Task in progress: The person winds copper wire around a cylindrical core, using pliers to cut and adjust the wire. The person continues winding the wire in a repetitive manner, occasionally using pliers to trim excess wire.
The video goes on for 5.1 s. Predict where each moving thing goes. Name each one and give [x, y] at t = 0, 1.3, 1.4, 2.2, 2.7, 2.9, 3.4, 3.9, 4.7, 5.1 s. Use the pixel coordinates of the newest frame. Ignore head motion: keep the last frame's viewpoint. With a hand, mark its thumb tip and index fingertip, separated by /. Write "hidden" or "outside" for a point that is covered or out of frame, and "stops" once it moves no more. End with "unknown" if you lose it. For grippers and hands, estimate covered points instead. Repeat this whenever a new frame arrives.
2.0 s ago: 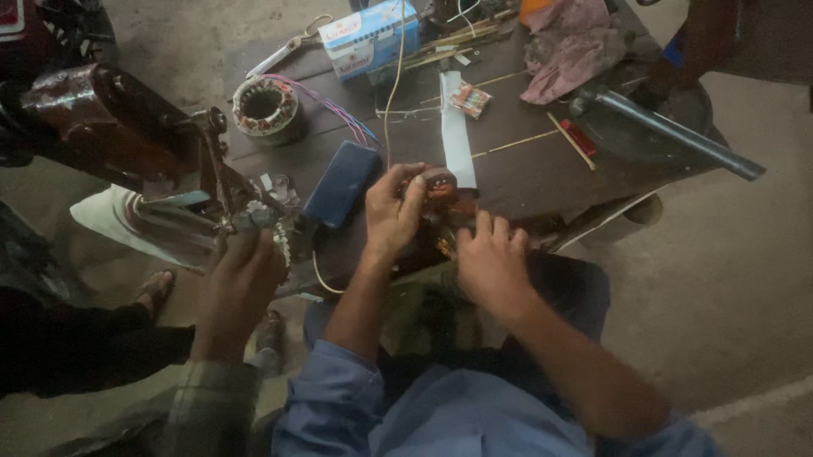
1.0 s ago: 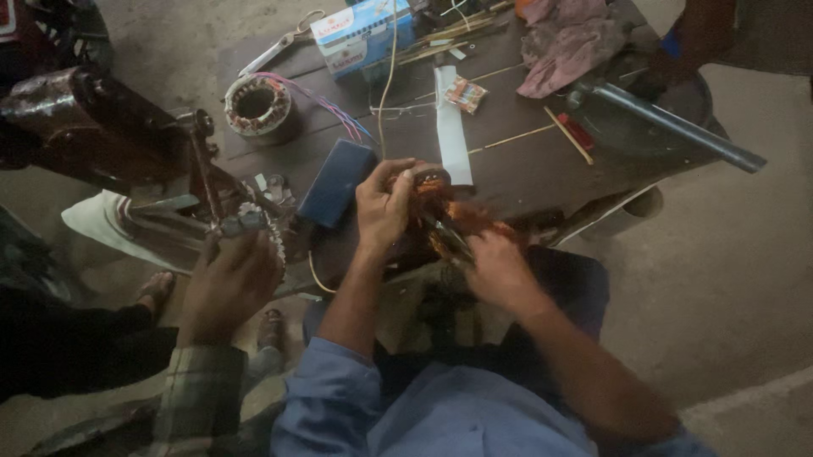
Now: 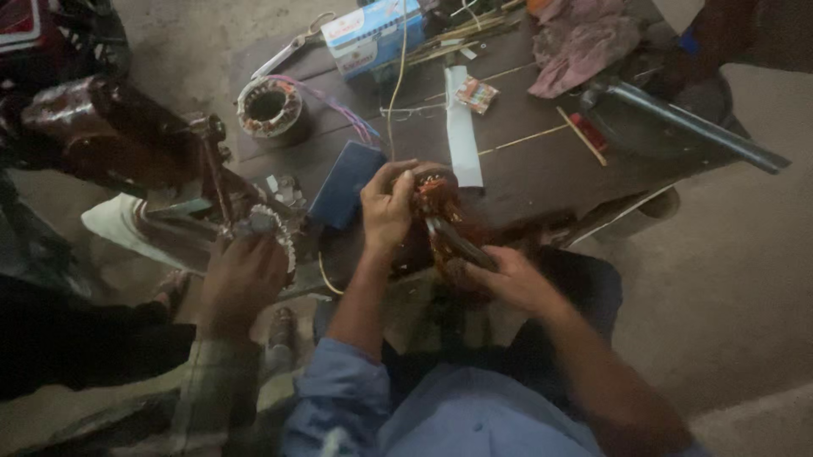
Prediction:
stator core with copper windings: [433, 194] [433, 190] [433, 190] [428, 192] [436, 193] [440, 196] [433, 194] [436, 196] [428, 193] [464, 184]
dark metal pliers: [462, 246] [555, 137] stops
large coil of copper wire: [460, 264] [461, 250] [462, 248] [469, 251] [466, 249] [466, 254] [516, 261] [572, 239] outside [636, 264]
left hand: [410, 167]/[420, 156] [423, 173]/[416, 174] [425, 172]/[420, 173] [414, 174]/[427, 183] [431, 184]/[440, 182] [441, 184]/[450, 174] [422, 175]/[420, 174] [430, 169]/[430, 155] [411, 149]/[415, 144] [433, 132]/[443, 144]
right hand: [462, 268]/[463, 267] [453, 212]/[464, 219] [451, 213]/[460, 216] [455, 222]/[468, 227] [473, 231]/[473, 235] [472, 225]/[471, 229] [543, 254]/[539, 253] [606, 248]/[593, 247] outside [714, 266]/[665, 252]

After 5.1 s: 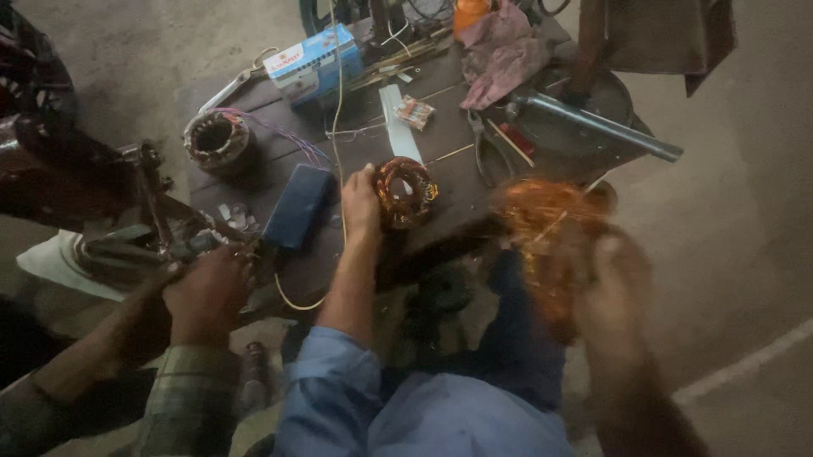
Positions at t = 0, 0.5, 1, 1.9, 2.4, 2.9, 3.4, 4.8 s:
large coil of copper wire: [554, 248] [456, 236] [422, 229] [419, 282] [422, 335] [408, 291] [504, 15] [506, 36]
left hand: [369, 148]/[381, 158] [387, 232]/[395, 222] [413, 274]/[413, 255] [389, 323]/[393, 332] [386, 347]/[382, 357] [333, 306]/[343, 314] [367, 295]/[350, 248] [381, 189]/[338, 175]
right hand: [613, 241]/[576, 234] [490, 233]/[467, 235] [443, 254]/[431, 249] [430, 280]/[431, 211] [444, 321]/[437, 312] [478, 262]/[466, 245] [533, 72]/[535, 72] [388, 177]/[413, 158]

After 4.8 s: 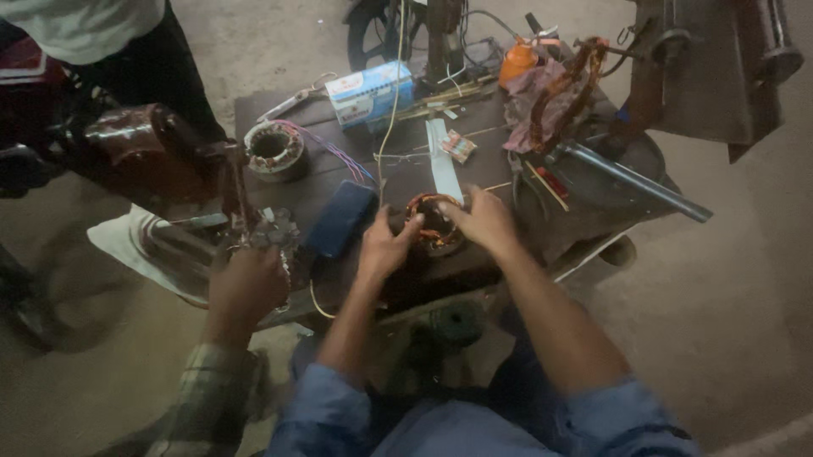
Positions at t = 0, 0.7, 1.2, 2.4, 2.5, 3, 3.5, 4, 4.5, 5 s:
dark metal pliers: [526, 185] [526, 185] [526, 185] [526, 185] [526, 185] [526, 185] [519, 179] [473, 286] [454, 300] [447, 289]
left hand: [428, 212]/[386, 194] [433, 235]/[408, 197] [437, 198]/[428, 191] [435, 185]/[425, 187] [434, 186]/[425, 189] [436, 195]/[429, 192] [442, 203]/[433, 197] stops
right hand: [435, 201]/[458, 187] [452, 223]/[448, 194] [434, 262]/[437, 245] [435, 253]/[434, 241] [441, 248]/[444, 237] [486, 204]/[507, 191] [507, 181]/[529, 173] [467, 296]/[459, 305] [447, 280]/[430, 288] [441, 276]/[434, 293]

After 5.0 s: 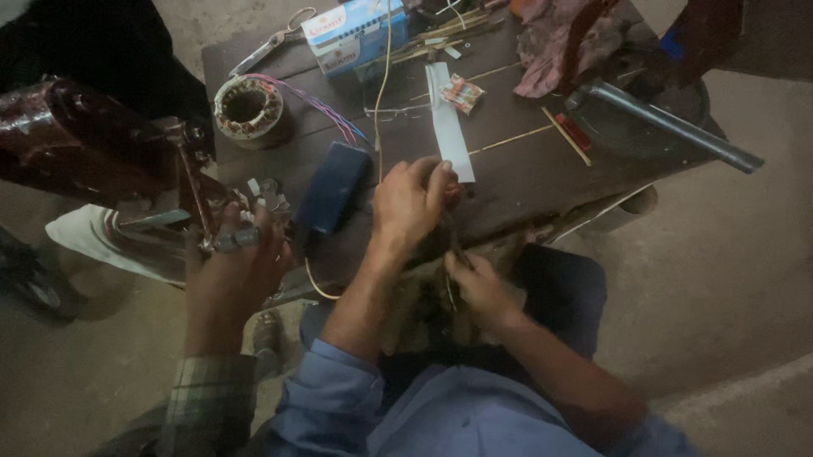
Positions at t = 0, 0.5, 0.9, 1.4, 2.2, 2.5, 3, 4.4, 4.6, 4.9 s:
dark metal pliers: [455, 264] [460, 248] [459, 272] [449, 272] [437, 257] [516, 230] [551, 179] stops
left hand: [446, 165]/[441, 165] [444, 170]/[439, 169] [444, 182]/[439, 173] [446, 181]/[441, 172] [430, 166]/[425, 162] [429, 166]/[427, 163] [424, 159]/[421, 158] [430, 180]/[433, 156] [439, 182]/[439, 154] [439, 180]/[441, 153]
right hand: [448, 251]/[440, 269] [449, 265]/[461, 258] [449, 265]/[432, 274] [453, 247]/[438, 266] [421, 275]/[429, 282] [509, 254]/[522, 247] [479, 217]/[491, 198] [466, 204]/[469, 188] [471, 208]/[477, 186] [453, 208]/[453, 205]

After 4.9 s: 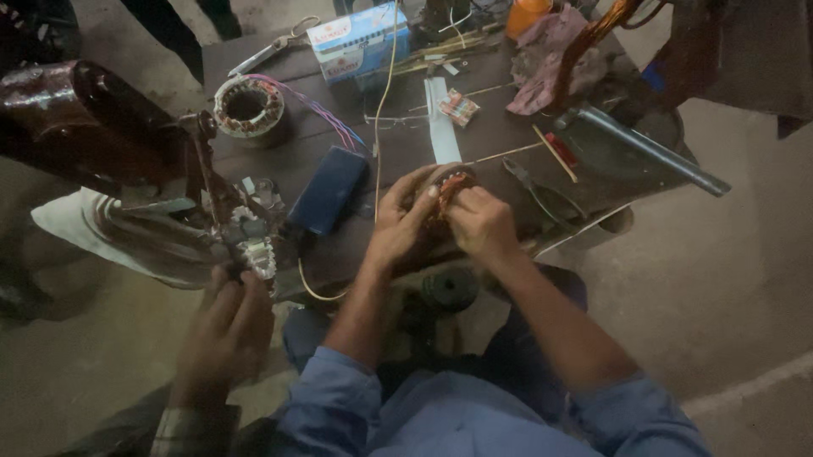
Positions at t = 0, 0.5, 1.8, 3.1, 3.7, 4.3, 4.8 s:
stator core with copper windings: [447, 197] [457, 190] [471, 189] [476, 190] [486, 190] [481, 188] [492, 196]
dark metal pliers: [541, 193] [541, 193] [506, 245] [500, 236] [502, 235] [500, 240] [505, 231]
left hand: [438, 186]/[440, 161] [457, 189]/[452, 151] [449, 190]/[462, 155] [460, 187]/[474, 156] [471, 186]/[487, 158] [465, 175]/[476, 153] [481, 186]/[497, 156]
right hand: [449, 214]/[449, 211] [473, 201]/[484, 189] [525, 276]/[536, 261] [496, 244]/[495, 257] [512, 261]/[515, 246] [483, 248]/[481, 249] [515, 257]/[518, 244]

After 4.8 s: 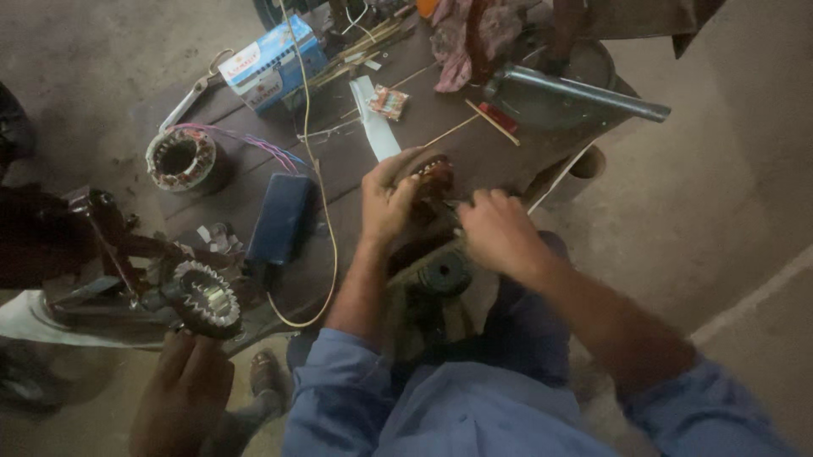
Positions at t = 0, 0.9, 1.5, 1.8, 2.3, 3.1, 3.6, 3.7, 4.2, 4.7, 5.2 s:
stator core with copper windings: [427, 185] [428, 184] [429, 185] [428, 186] [423, 183] [393, 200] [381, 200] [380, 201] [381, 207] [396, 208] [400, 211]
dark metal pliers: [457, 213] [514, 143] [502, 144] stops
small bunch of copper wire: hidden hidden hidden [442, 196] [457, 220] [436, 231] [431, 228] [430, 224] [426, 228] [422, 240] [425, 247]
left hand: [412, 179]/[421, 145] [408, 171]/[410, 141] [418, 162]/[417, 143] [413, 160]/[413, 145] [408, 160]/[410, 146] [373, 178]/[381, 165] [348, 176]/[360, 163] [347, 176]/[361, 165] [352, 190]/[360, 173] [389, 186]/[389, 170] [394, 188]/[395, 172]
right hand: [471, 237]/[473, 223] [515, 176]/[531, 156] [527, 184]/[532, 166] [431, 203]/[450, 195] [457, 223]/[457, 218] [450, 214]/[453, 213] [445, 222]/[446, 217] [446, 219]/[447, 205] [427, 220]/[433, 207] [421, 233]/[422, 210] [426, 237]/[422, 209]

